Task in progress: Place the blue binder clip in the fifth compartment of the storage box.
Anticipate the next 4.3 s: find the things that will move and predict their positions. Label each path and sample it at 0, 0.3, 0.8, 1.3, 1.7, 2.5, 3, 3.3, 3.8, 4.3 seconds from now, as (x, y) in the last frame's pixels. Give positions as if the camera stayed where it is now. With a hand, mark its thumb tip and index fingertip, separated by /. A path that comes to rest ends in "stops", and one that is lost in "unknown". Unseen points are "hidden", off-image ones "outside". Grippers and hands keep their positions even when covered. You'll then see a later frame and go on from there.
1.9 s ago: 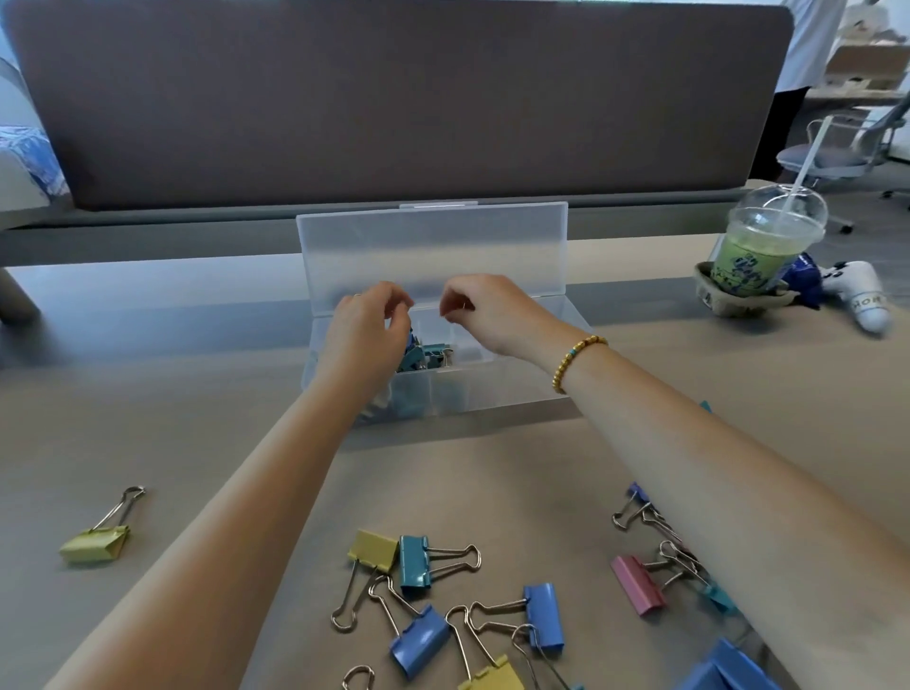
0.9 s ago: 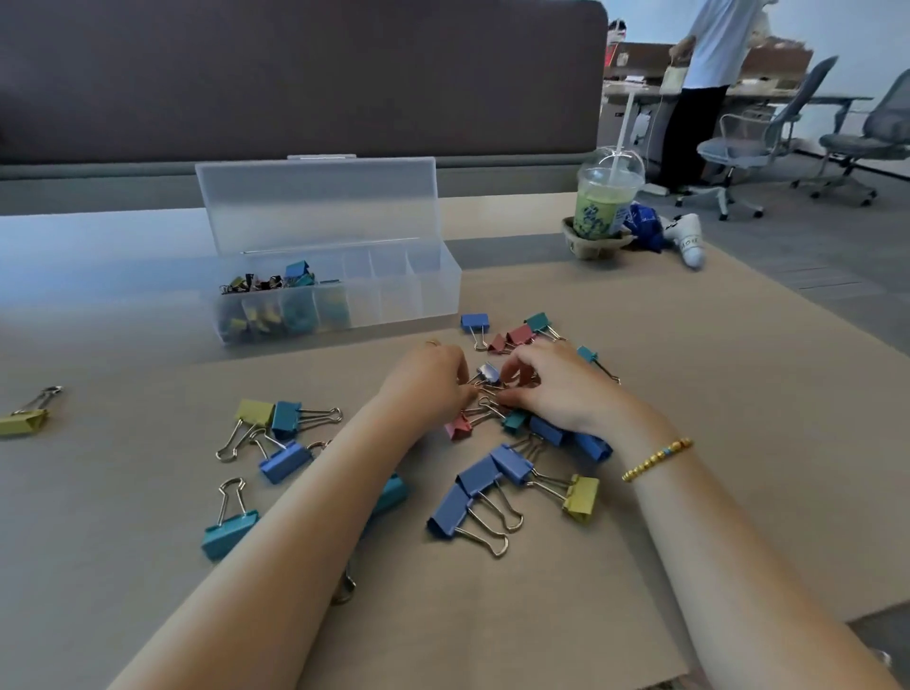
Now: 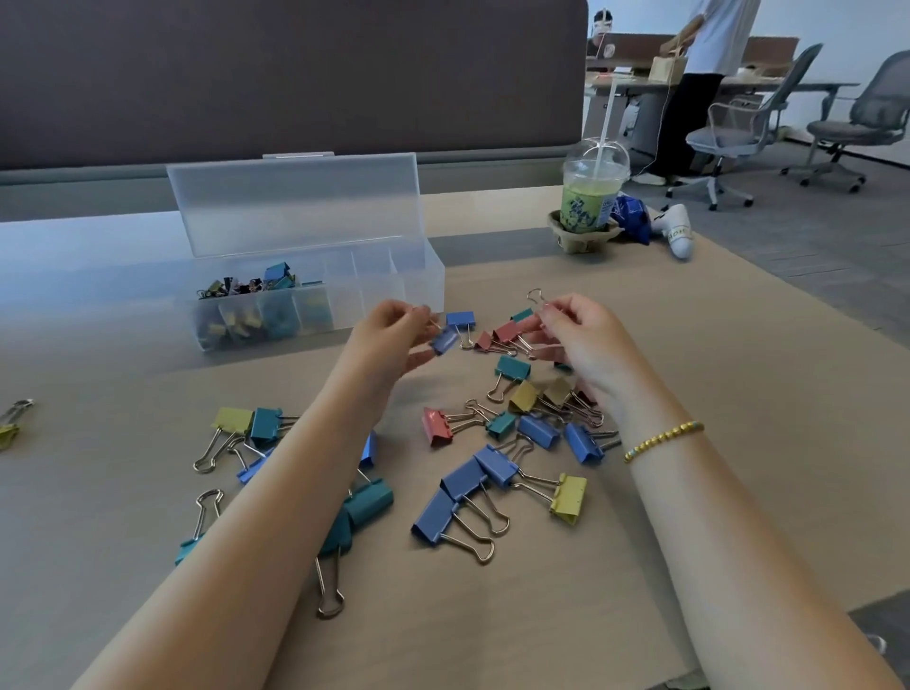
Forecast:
small pink binder clip: (483, 341) (483, 341) hidden hidden hidden hidden hidden hidden (255, 254) (276, 241)
small teal binder clip: (500, 424) (500, 424) (500, 424) (500, 424) (500, 424) (500, 424) (435, 394) (384, 370) (307, 255) (305, 264)
left hand: (424, 305)/(425, 319) (466, 325)/(468, 321) (467, 344)/(466, 340) (482, 377)/(456, 382) (490, 337)/(499, 333) (476, 392)/(487, 382) (404, 344)/(406, 345) (345, 318)/(345, 334) (232, 228)/(225, 233) (250, 222)/(249, 227)
right hand: (540, 306)/(526, 311) (538, 322)/(526, 313) (523, 330)/(521, 314) (618, 329)/(604, 348) (573, 352)/(561, 364) (488, 396)/(491, 381) (465, 410)/(469, 406) (373, 335)/(384, 354) (320, 226)/(327, 240) (307, 249)/(310, 256)

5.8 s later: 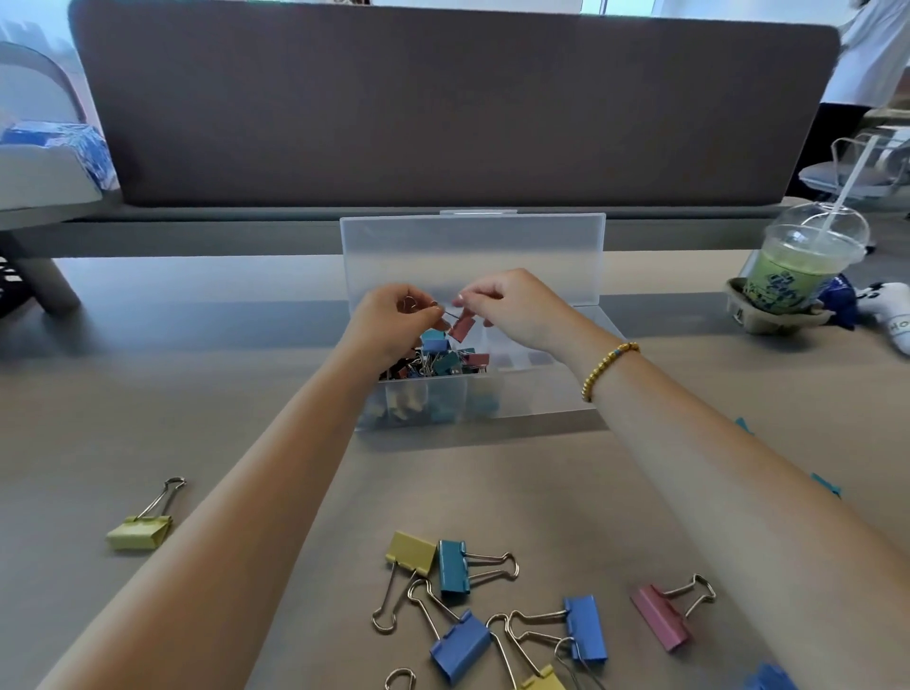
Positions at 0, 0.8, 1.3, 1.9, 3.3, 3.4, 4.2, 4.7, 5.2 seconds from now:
small blue binder clip: hidden hidden (453, 320) (474, 363) hidden hidden hidden hidden hidden
small pink binder clip: (462, 326) (477, 357) (468, 353) (468, 353) (468, 353) (468, 353) hidden hidden hidden
blue binder clip: outside outside outside outside outside outside outside outside (789, 672)
left hand: (439, 302)/(437, 307) (416, 291)/(428, 298) (442, 278)/(443, 283) (453, 328)/(462, 332) (412, 334)/(430, 331) (423, 339)/(440, 336) (522, 672)/(519, 568) outside/(756, 571) (816, 675)/(789, 582)
right hand: (460, 288)/(451, 312) (484, 331)/(460, 338) (471, 307)/(454, 314) (454, 349)/(463, 354) (513, 350)/(479, 355) (516, 352)/(483, 352) (617, 587)/(590, 524) (807, 548)/(765, 536) (905, 557)/(866, 538)

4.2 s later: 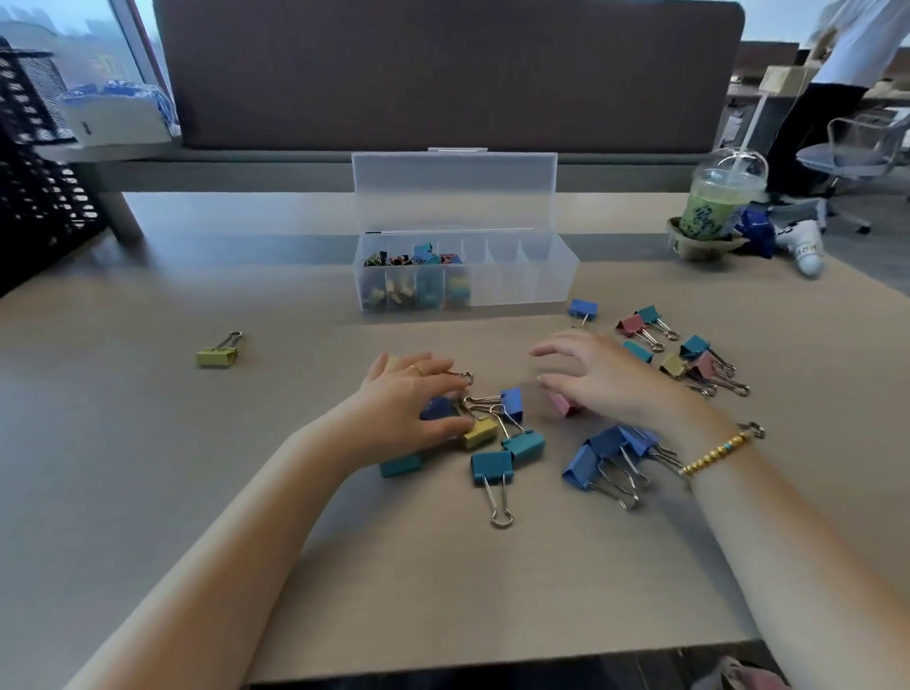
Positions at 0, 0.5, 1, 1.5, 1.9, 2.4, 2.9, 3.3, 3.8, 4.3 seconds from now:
pink binder clip: (702, 368) (702, 368) (702, 368) (704, 367) (682, 367) hidden hidden hidden (566, 348) (527, 263)
teal binder clip: (694, 347) (694, 347) (694, 347) (694, 347) (694, 347) (686, 352) (678, 347) (683, 347) (643, 353) (574, 259)
blue binder clip: (637, 438) (637, 438) (646, 423) (613, 425) (595, 427) (573, 429) stops
left hand: (469, 420)/(474, 376) (645, 420)/(629, 373) (648, 413)/(647, 375) (647, 403)/(634, 400) (658, 372)/(672, 360) (639, 360)/(637, 361) (667, 379)/(651, 364) (653, 343)/(645, 337) (572, 313)/(561, 317) (520, 264)/(512, 278)
right hand: (533, 374)/(522, 348) (663, 358)/(638, 354) (723, 358)/(699, 347) (759, 365)/(717, 351) (730, 362)/(704, 354) (712, 356)/(707, 352) (697, 357)/(698, 358) (699, 351)/(702, 357) (653, 365)/(659, 370) (579, 261)/(583, 292)

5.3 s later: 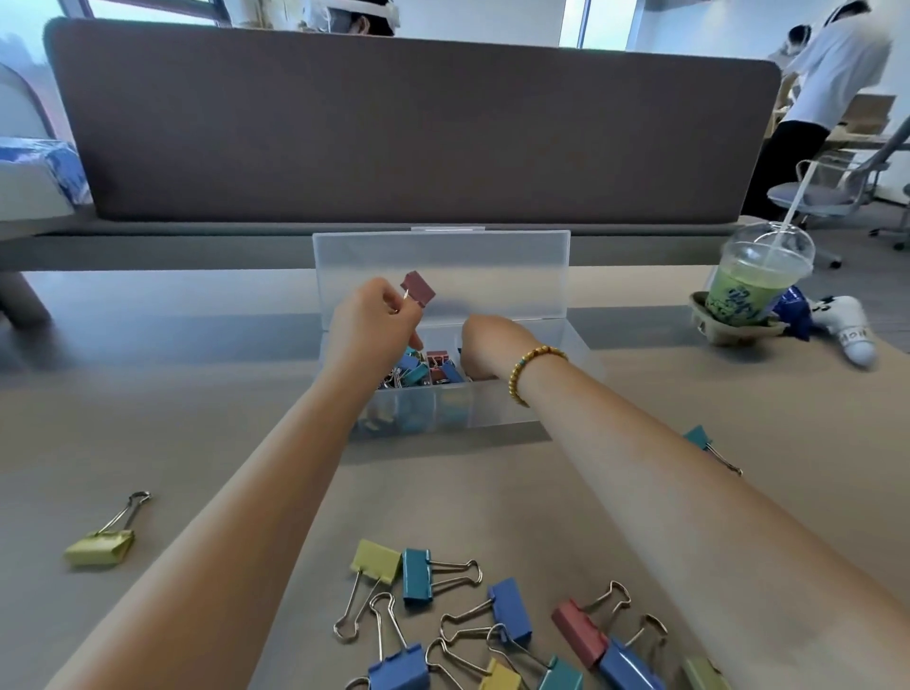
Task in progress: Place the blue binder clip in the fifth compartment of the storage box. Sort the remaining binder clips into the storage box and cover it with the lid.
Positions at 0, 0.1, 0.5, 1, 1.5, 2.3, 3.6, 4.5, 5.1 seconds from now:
yellow binder clip: (100, 548) (100, 548) (100, 548) (100, 548) (100, 548) (100, 548) (225, 502) (361, 311) (422, 334)
yellow binder clip: (377, 561) (377, 561) (377, 561) (377, 561) (377, 561) (377, 561) (333, 546) (471, 337) (487, 329)
pink binder clip: (418, 289) (421, 290) (446, 298) (489, 335) (479, 365) (467, 365) stops
teal binder clip: (508, 372) (499, 370) (470, 360) (470, 360) hidden hidden hidden hidden hidden
left hand: (408, 300)/(406, 309) (411, 301)/(410, 313) (428, 309)/(426, 317) (450, 314)/(450, 316) (413, 335)/(416, 343) (407, 338)/(418, 338) (234, 499)/(243, 469) (372, 305)/(380, 317) (413, 306)/(420, 309)
right hand: (479, 352)/(479, 359) (477, 360)/(482, 369) (487, 316)/(474, 333) (488, 307)/(488, 324) (463, 351)/(470, 351) (472, 329)/(453, 318) (346, 563)/(288, 525) (463, 322)/(469, 343) (487, 339)/(492, 351)

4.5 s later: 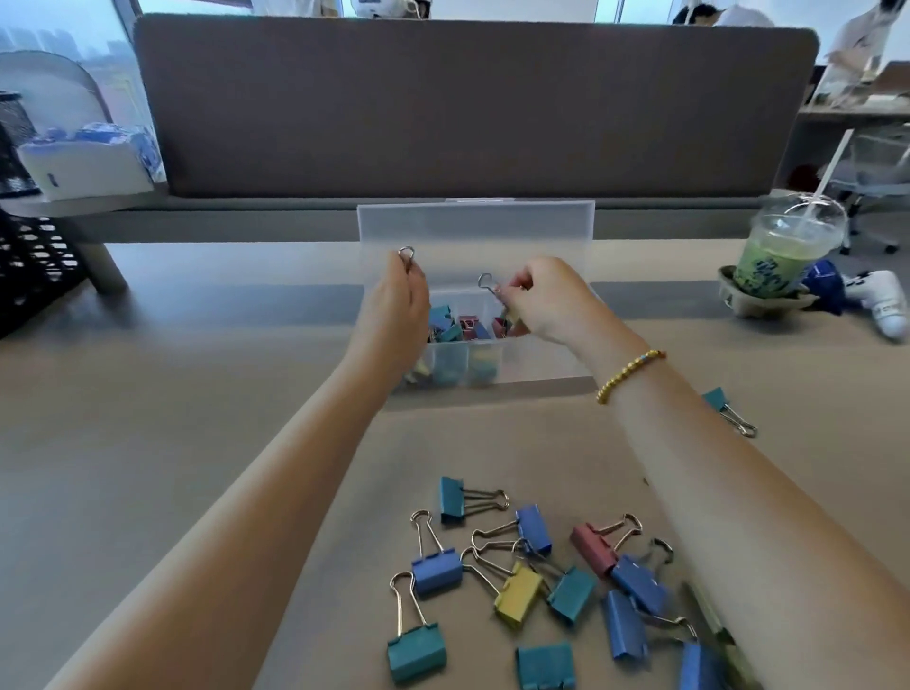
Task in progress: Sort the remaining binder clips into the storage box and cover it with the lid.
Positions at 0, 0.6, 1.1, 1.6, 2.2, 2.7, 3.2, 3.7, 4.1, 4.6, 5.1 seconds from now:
yellow binder clip: (407, 267) (457, 294) (465, 296) (479, 289) (499, 310) (470, 305) (470, 313) (514, 288) (527, 322) (511, 327) hidden
yellow binder clip: (502, 296) (516, 294) (516, 332) hidden hidden hidden hidden hidden hidden hidden hidden
left hand: (414, 266)/(420, 277) (449, 271)/(455, 274) (451, 274)/(455, 286) (467, 283)/(467, 290) (490, 287)/(502, 287) (440, 307)/(449, 305) (441, 311)/(450, 305) (484, 310)/(505, 309) (469, 317)/(502, 322) (460, 314)/(501, 318) (455, 306)/(492, 308)
right hand: (495, 283)/(500, 301) (516, 303)/(521, 315) (495, 325)/(514, 328) (497, 262)/(490, 303) (522, 281)/(513, 296) (480, 298)/(489, 316) (472, 297)/(477, 300) (508, 271)/(511, 272) (505, 304)/(512, 314) (528, 326)/(505, 323) (503, 330)/(502, 324)

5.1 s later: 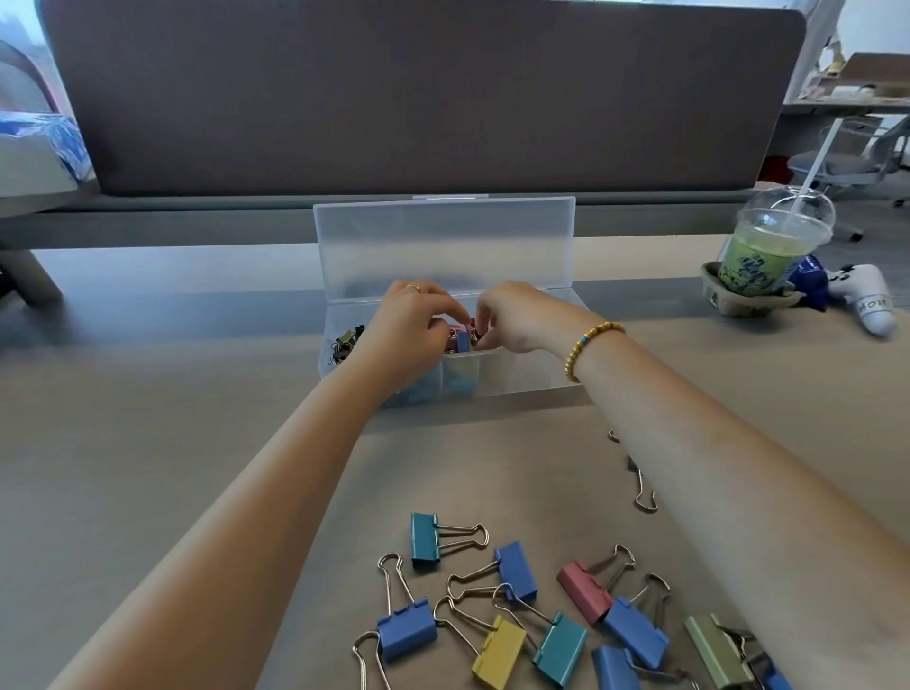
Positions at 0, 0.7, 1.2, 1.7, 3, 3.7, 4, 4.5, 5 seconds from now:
teal binder clip: (425, 539) (425, 539) (425, 539) (445, 506) (544, 341) (505, 321) (497, 341) stops
blue binder clip: (407, 629) (407, 629) (407, 629) (424, 560) (448, 321) (441, 287) stops
left hand: (427, 316)/(467, 316) (436, 327)/(461, 322) (432, 503)/(418, 453) (428, 534)/(409, 471) (455, 292)/(455, 304) (438, 276)/(438, 266) stops
right hand: (480, 339)/(479, 333) (490, 333)/(496, 332) (445, 500)/(441, 469) (439, 529)/(416, 457) (535, 314)/(567, 348) (478, 294)/(512, 320) (475, 325)/(508, 335) (471, 320)/(496, 333) (490, 324)/(503, 330)

